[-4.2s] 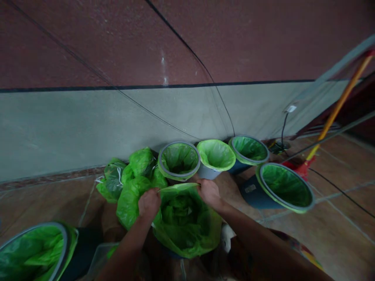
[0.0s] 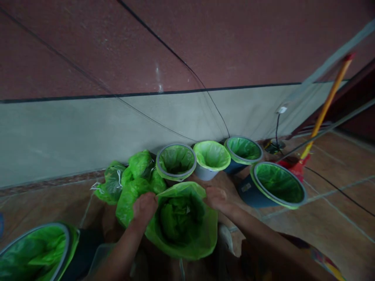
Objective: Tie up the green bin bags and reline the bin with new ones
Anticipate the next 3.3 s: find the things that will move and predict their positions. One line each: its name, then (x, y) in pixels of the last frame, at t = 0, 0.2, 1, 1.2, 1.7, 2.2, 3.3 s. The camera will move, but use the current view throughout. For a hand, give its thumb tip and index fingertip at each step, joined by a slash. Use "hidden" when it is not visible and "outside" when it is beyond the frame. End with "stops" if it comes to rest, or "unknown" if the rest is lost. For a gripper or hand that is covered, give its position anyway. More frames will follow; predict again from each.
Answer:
filled green drawstring bin bag: (182, 220) (180, 220) (182, 223) (181, 223) (181, 225) (182, 227) (184, 228)
left hand: (155, 197)/(155, 202) (157, 199)/(156, 203) (157, 201)/(157, 205) (157, 201)/(158, 206) (156, 201)/(158, 207) (154, 201)/(157, 207) (160, 202)/(163, 203)

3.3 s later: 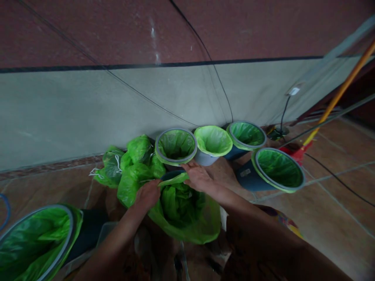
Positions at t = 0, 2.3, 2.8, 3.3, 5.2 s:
filled green drawstring bin bag: (184, 209) (180, 194) (178, 191) (179, 195) (178, 202)
left hand: (159, 185)/(163, 186) (179, 232)/(183, 234) (179, 222)/(180, 220) (163, 176)/(159, 171) (153, 176)/(152, 179)

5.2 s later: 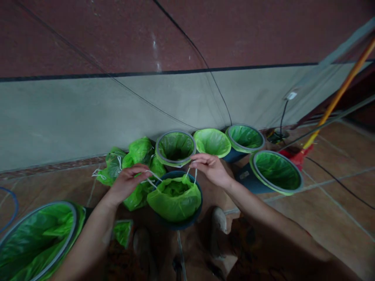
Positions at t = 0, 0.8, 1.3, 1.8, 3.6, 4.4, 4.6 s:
left hand: (151, 175)/(151, 177) (180, 174)/(182, 175) (174, 175)/(174, 181) (187, 183)/(188, 191) (171, 176)/(176, 172) (169, 170)/(167, 181) (175, 178)/(175, 180)

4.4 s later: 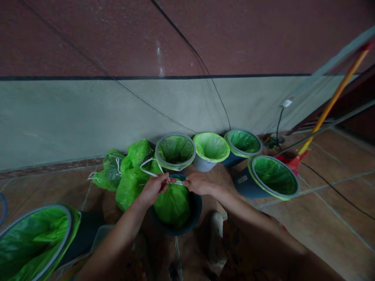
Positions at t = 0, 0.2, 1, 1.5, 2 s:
left hand: (170, 174)/(167, 184) (176, 182)/(175, 184) (177, 181)/(174, 181) (172, 183)/(175, 181) (175, 181)/(175, 181)
right hand: (180, 183)/(187, 192) (175, 181)/(181, 190) (177, 183)/(178, 186) (178, 189)/(180, 193) (175, 182)/(175, 188)

